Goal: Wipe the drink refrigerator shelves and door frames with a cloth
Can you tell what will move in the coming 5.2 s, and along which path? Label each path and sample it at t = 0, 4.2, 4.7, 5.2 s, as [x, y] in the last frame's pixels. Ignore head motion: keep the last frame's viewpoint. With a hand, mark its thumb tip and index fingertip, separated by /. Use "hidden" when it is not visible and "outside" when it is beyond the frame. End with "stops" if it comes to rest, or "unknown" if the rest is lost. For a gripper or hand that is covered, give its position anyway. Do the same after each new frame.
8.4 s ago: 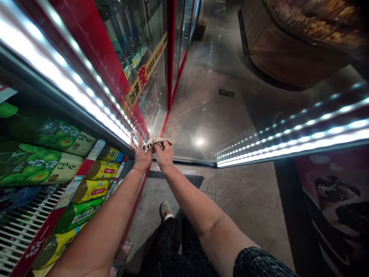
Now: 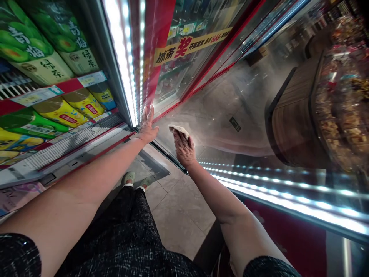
folded beige cleaning cloth: [181, 135] [160, 113] [181, 125] [195, 139]
left hand: [158, 129]/[151, 106] [167, 128]/[143, 107] [160, 125]/[148, 104] unknown
right hand: [178, 145]/[172, 134] [164, 127]/[153, 116] [184, 140]/[174, 128] [192, 150]/[185, 141]

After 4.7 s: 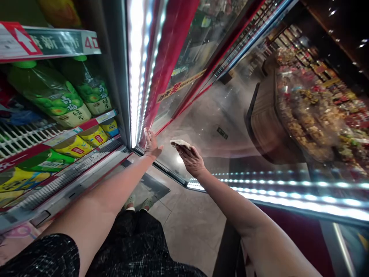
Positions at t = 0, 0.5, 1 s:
folded beige cleaning cloth: [182, 145] [193, 155] [212, 172]
right hand: [185, 157]/[176, 149] [193, 165]/[186, 157] [201, 177]/[203, 168]

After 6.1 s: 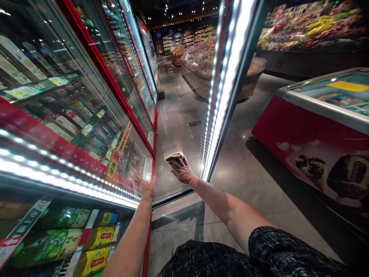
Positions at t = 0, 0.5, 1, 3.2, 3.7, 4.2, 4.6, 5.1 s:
folded beige cleaning cloth: [174, 157] [184, 156] [172, 153] [119, 185] [117, 191] [117, 190] [108, 187] [104, 183]
right hand: [172, 167]/[168, 159] [183, 167]/[176, 161] [178, 166]/[167, 163] [126, 191]/[111, 192] [114, 206]/[109, 201] [113, 207]/[109, 200] [114, 198]/[101, 196] [111, 195]/[97, 193]

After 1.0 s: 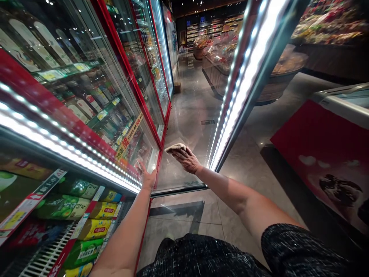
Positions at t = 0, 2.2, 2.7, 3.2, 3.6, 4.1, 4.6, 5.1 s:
folded beige cleaning cloth: [176, 148] [124, 170] [122, 175] [122, 173] [115, 170] [112, 165] [123, 172] [122, 163]
right hand: [180, 162]/[170, 157] [130, 177]/[117, 175] [118, 187]/[114, 182] [117, 188]/[114, 181] [119, 180]/[109, 177] [116, 177]/[105, 173] [125, 177]/[115, 175] [128, 173]/[117, 169]

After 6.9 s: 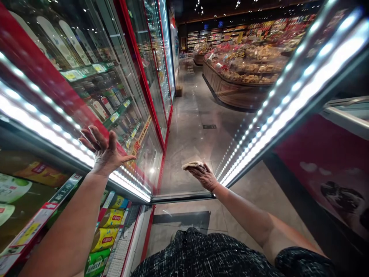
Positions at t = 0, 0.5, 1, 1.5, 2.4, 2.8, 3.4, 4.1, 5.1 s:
folded beige cleaning cloth: [193, 165] [209, 152] [227, 145] [213, 140] [198, 147] [192, 148] [182, 147] [168, 146] [153, 164]
left hand: [136, 155]/[110, 126] [138, 152]/[111, 122] [137, 151]/[114, 122] [136, 150]/[114, 123] [134, 151]/[113, 127] [134, 152]/[114, 128] [132, 151]/[115, 127] [125, 156]/[118, 137] [124, 162]/[122, 144]
right hand: [198, 174]/[188, 170] [208, 165]/[199, 158] [216, 157]/[218, 146] [213, 153]/[214, 143] [200, 156]/[190, 152] [195, 155]/[184, 154] [186, 156]/[175, 155] [175, 157]/[163, 153] [159, 170]/[149, 169]

